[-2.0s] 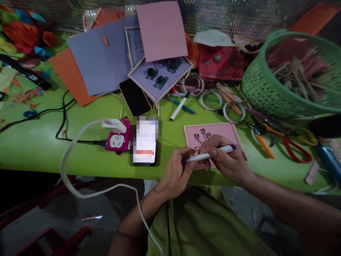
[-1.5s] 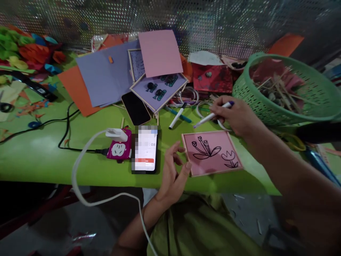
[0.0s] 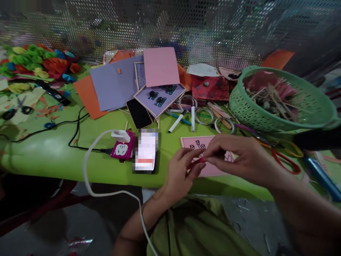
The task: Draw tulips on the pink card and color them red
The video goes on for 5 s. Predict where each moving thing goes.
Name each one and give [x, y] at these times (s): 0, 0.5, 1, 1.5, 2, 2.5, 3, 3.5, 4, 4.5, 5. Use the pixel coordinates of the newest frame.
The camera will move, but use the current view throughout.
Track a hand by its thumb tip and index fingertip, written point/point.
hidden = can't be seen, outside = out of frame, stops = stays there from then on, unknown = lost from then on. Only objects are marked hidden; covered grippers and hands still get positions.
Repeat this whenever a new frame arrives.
red marker: [205, 159] [213, 155] [229, 162] [226, 161] [226, 165] [231, 138] [222, 138] stops
left hand: [202, 161]/[203, 152] [198, 151]/[189, 154] [209, 168]/[204, 171] [207, 168]/[201, 173] [206, 171]/[200, 177] [205, 175]/[201, 180] stops
right hand: [207, 156]/[207, 159] [241, 179]/[215, 153] [226, 160]/[218, 166] [222, 158]/[216, 166] [222, 157]/[220, 165] [222, 137]/[226, 137] [211, 137]/[218, 139] [210, 137]/[217, 140] [210, 137]/[217, 140] stops

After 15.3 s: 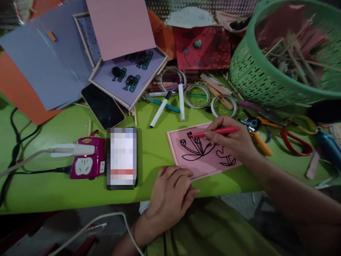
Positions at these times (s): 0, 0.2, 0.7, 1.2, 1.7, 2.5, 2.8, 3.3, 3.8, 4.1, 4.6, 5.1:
red marker: [215, 132] [215, 133] [216, 131] [215, 132] [214, 131] [225, 129] [215, 136] [210, 138] stops
right hand: [202, 133]/[210, 134] [203, 133]/[210, 134] [203, 131]/[211, 133] [203, 131]/[210, 133] [203, 132]/[210, 132] [211, 129]/[220, 129] [204, 136]/[210, 137] [199, 139]/[206, 139] [199, 139]/[206, 139] [198, 139]/[205, 139] [198, 141]/[205, 139] [196, 141]/[203, 139]

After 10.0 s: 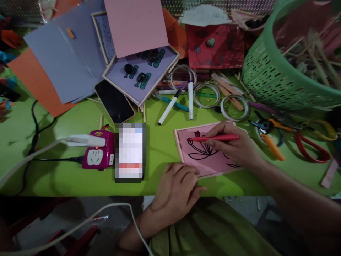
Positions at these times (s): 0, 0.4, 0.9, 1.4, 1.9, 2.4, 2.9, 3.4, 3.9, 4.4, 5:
red marker: [214, 139] [222, 136] [219, 137] [220, 138] stops
right hand: [203, 140]/[209, 138] [209, 136]/[216, 137] [207, 138]/[213, 138] [208, 139]/[214, 139] [207, 140]/[213, 140] [205, 143]/[211, 143] [206, 140]/[213, 140] [207, 139]/[214, 140] [206, 143]/[213, 142] stops

